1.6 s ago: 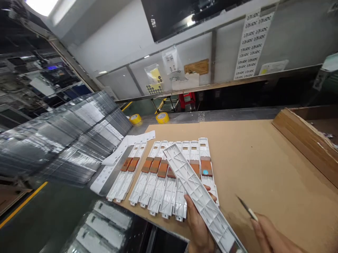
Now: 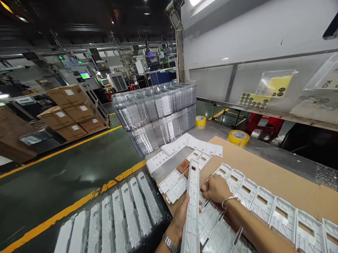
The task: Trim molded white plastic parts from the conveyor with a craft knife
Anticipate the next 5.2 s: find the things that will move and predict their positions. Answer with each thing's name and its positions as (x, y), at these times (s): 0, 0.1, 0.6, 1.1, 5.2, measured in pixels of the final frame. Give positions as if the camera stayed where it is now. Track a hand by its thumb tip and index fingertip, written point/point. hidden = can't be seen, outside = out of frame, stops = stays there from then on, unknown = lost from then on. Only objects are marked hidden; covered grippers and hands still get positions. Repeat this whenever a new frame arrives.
white ribbed plastic panel: (192, 209) (191, 211) (193, 215) (199, 220) (199, 184)
white ribbed plastic panel: (207, 193) (207, 193) (207, 193) (207, 193) (85, 243)
brown taped weight block: (206, 186) (208, 184) (223, 183) (201, 209) (202, 181)
left hand: (188, 192)/(198, 200) (188, 191)/(199, 202) (189, 192)/(200, 199) (193, 205)/(201, 203) (93, 252)/outside
right hand: (203, 184)/(206, 180) (206, 183)/(208, 180) (214, 179)/(213, 175) (201, 219)/(200, 193) unknown

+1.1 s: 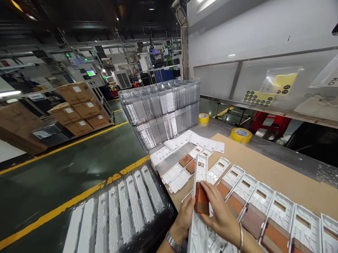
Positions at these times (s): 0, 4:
white ribbed plastic panel: (199, 207) (200, 177)
white ribbed plastic panel: (211, 179) (94, 227)
brown taped weight block: (202, 198) (203, 174)
left hand: (194, 194)/(202, 194) (102, 235)/(94, 237)

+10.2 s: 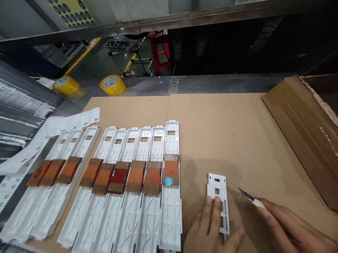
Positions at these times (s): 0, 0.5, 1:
white slotted plastic part: (218, 214) (286, 239) hidden
left hand: (232, 226)/(230, 212) outside/(232, 227) unknown

